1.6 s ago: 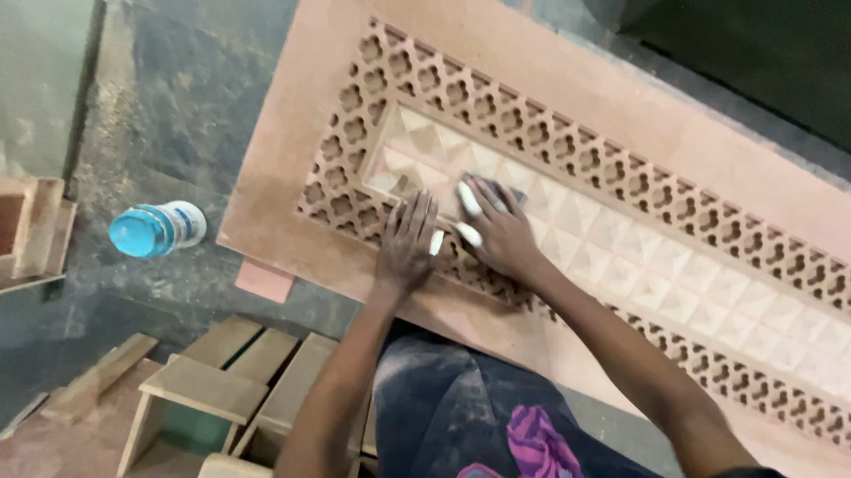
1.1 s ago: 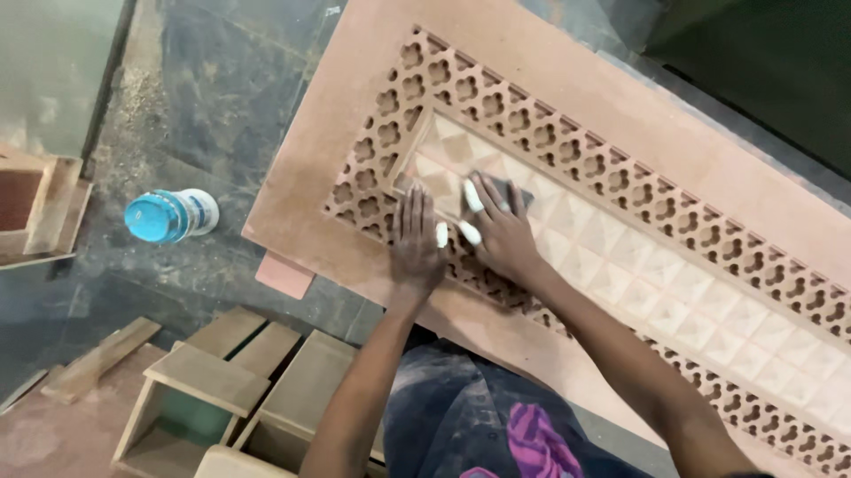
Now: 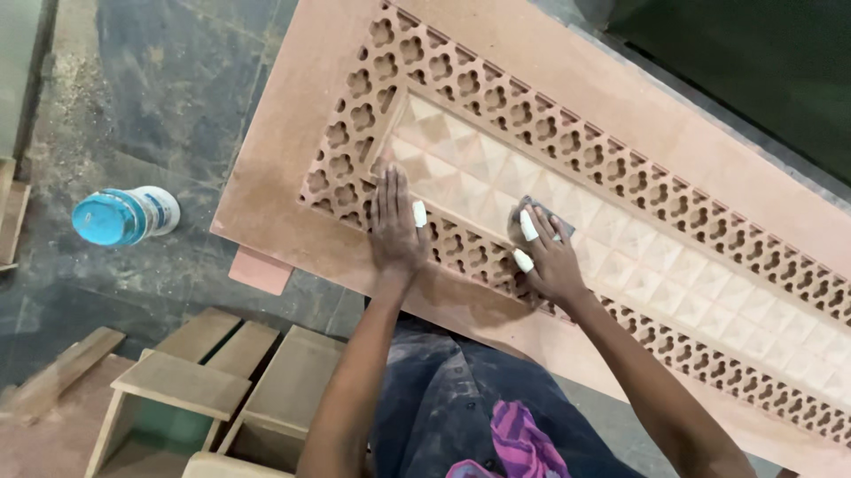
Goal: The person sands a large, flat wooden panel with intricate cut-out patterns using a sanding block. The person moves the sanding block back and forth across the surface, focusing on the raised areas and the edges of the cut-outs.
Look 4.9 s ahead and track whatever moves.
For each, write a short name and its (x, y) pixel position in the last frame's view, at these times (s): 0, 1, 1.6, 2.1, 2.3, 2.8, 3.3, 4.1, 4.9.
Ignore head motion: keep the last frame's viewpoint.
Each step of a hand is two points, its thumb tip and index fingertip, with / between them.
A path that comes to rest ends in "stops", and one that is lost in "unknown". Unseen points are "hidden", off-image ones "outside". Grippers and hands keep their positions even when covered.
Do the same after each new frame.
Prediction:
folded gray sandpaper: (545, 220) (624, 265) (640, 249) (625, 225) (626, 245) (501, 211) (447, 160) (455, 142) (452, 167)
left hand: (420, 213)/(399, 174) (433, 208)/(419, 172) (431, 201)/(420, 169) (428, 195)/(414, 161) (432, 196)/(419, 163) (425, 232)/(433, 193) (400, 169)/(411, 133) (398, 149)/(426, 122) (403, 145)/(427, 119)
right hand: (511, 250)/(518, 209) (585, 270)/(607, 256) (596, 257)/(628, 234) (564, 242)/(576, 233) (572, 259)/(587, 238) (472, 242)/(496, 217) (415, 177)/(445, 156) (414, 174)/(452, 146) (413, 165)/(447, 138)

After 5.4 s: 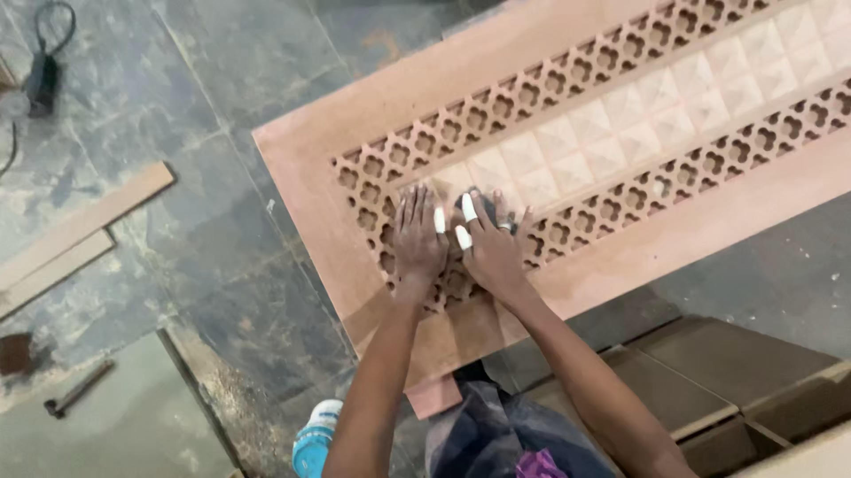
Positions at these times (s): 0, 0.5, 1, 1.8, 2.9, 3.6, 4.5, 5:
folded gray sandpaper: (484, 211) (472, 176) (492, 199) (464, 171) (477, 195) (480, 226) (444, 168) (458, 195)
left hand: (439, 208)/(422, 180) (432, 209)/(424, 182) (431, 207)/(421, 180) (431, 213)/(422, 184) (432, 207)/(419, 180) (432, 207)/(421, 179) (421, 198)/(420, 168) (418, 195)/(406, 162)
right hand: (462, 219)/(462, 200) (461, 221)/(456, 182) (449, 203)/(466, 166) (451, 221)/(462, 183) (449, 211)/(459, 176) (455, 241)/(474, 199) (439, 214)/(445, 179) (439, 214)/(447, 177)

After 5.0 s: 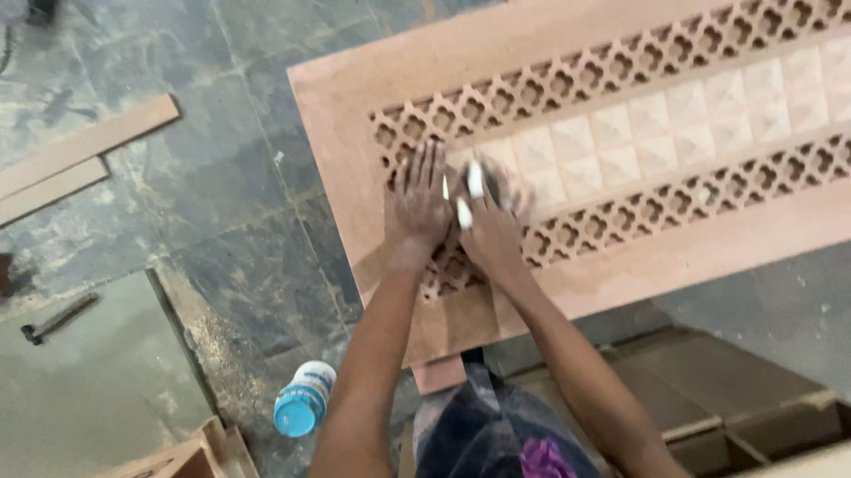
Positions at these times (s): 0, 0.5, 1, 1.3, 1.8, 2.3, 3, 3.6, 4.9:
folded gray sandpaper: (485, 182) (486, 184) (491, 163) (490, 160) (487, 168) (484, 178) (479, 184) (488, 194) (459, 169)
right hand: (463, 199)/(477, 161) (465, 205)/(470, 159) (464, 205)/(480, 163) (465, 198)/(480, 164) (468, 200)/(477, 157) (463, 191)/(469, 154) (458, 196)/(466, 156) (485, 231)/(485, 193) (465, 202)/(468, 183)

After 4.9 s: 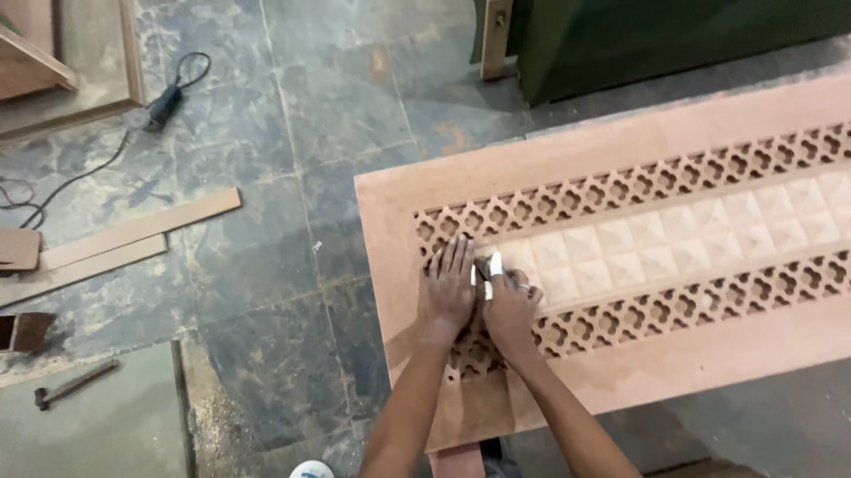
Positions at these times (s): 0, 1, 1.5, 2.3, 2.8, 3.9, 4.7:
folded gray sandpaper: (489, 267) (494, 277) (493, 259) (500, 281) hidden (503, 254) (501, 253)
right hand: (494, 296)/(497, 279) (485, 293)/(483, 266) (479, 285)/(486, 277) (485, 290)/(487, 262) (522, 322)/(514, 290) (498, 294)/(491, 262) (502, 298)/(496, 279)

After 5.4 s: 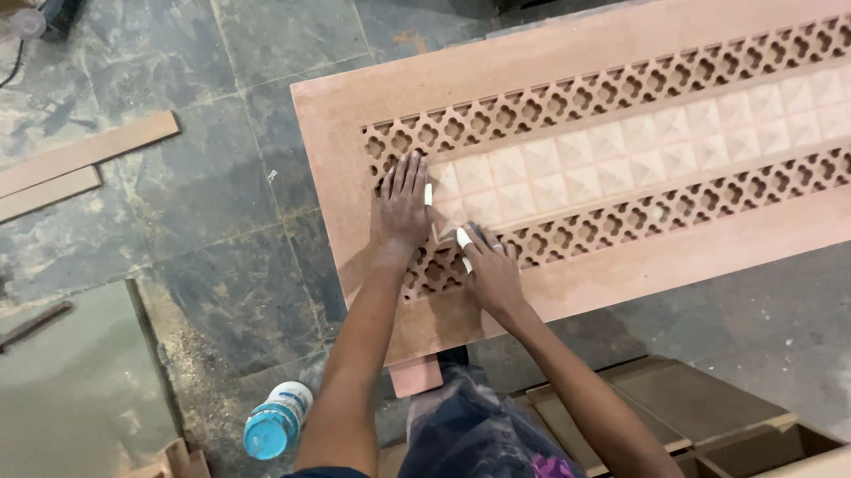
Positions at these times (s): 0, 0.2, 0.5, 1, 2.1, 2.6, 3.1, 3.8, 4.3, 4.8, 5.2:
folded gray sandpaper: (473, 235) (484, 229) (500, 220) (477, 211) hidden (465, 194) (460, 188) (459, 182) (522, 207) (520, 236) (517, 278)
left hand: (422, 199)/(423, 160) (424, 194)/(423, 160) (439, 214)/(426, 183) (461, 254)/(438, 229) (471, 250)/(445, 241) (476, 251)/(447, 239) (475, 250)/(449, 238) (477, 251)/(449, 237) (478, 244)/(444, 230) (526, 261)/(509, 225) (522, 302)/(504, 255)
right hand: (461, 268)/(465, 238) (504, 245)/(494, 212) (515, 232)/(494, 205) (499, 221)/(472, 210) (487, 228)/(469, 219) (487, 211)/(466, 206) (482, 203)/(482, 200) (489, 196)/(471, 195) (527, 199)/(499, 193) (531, 250)/(515, 211) (536, 304)/(517, 260)

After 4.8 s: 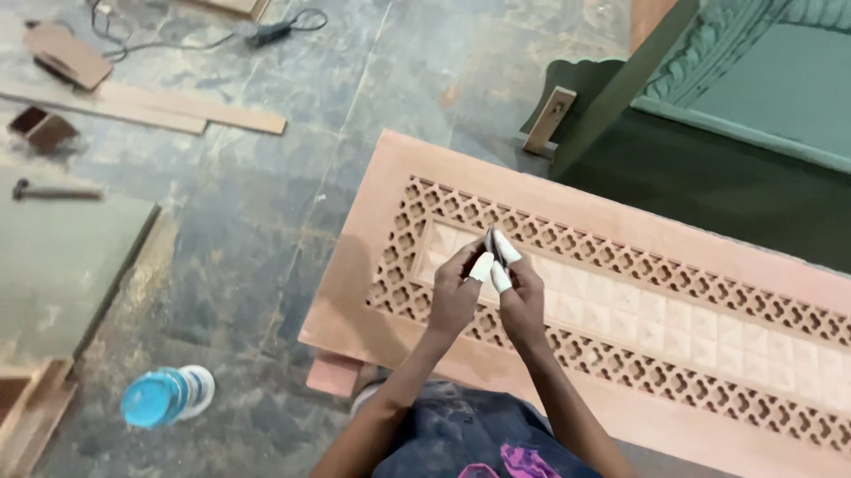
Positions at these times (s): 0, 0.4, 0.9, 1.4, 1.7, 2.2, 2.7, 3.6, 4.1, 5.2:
folded gray sandpaper: (493, 248) (478, 253) (497, 290) (502, 293) (512, 283) (533, 293) (535, 295) (534, 294) (529, 292) (522, 288)
left hand: (488, 260)/(490, 236) (472, 269)/(478, 232) (500, 291)/(507, 256) (505, 298)/(510, 254) (513, 300)/(510, 254) (519, 304)/(524, 268) (516, 297)/(528, 266) (532, 299)/(533, 261) (529, 287)/(526, 256) (504, 283)/(518, 267)
right hand: (495, 265)/(498, 234) (480, 279)/(484, 243) (509, 304)/(511, 276) (512, 308)/(515, 274) (530, 296)/(525, 270) (556, 294)/(561, 268) (562, 303)/(564, 279) (541, 321)/(542, 281) (537, 316)/(529, 283) (564, 303)/(568, 272)

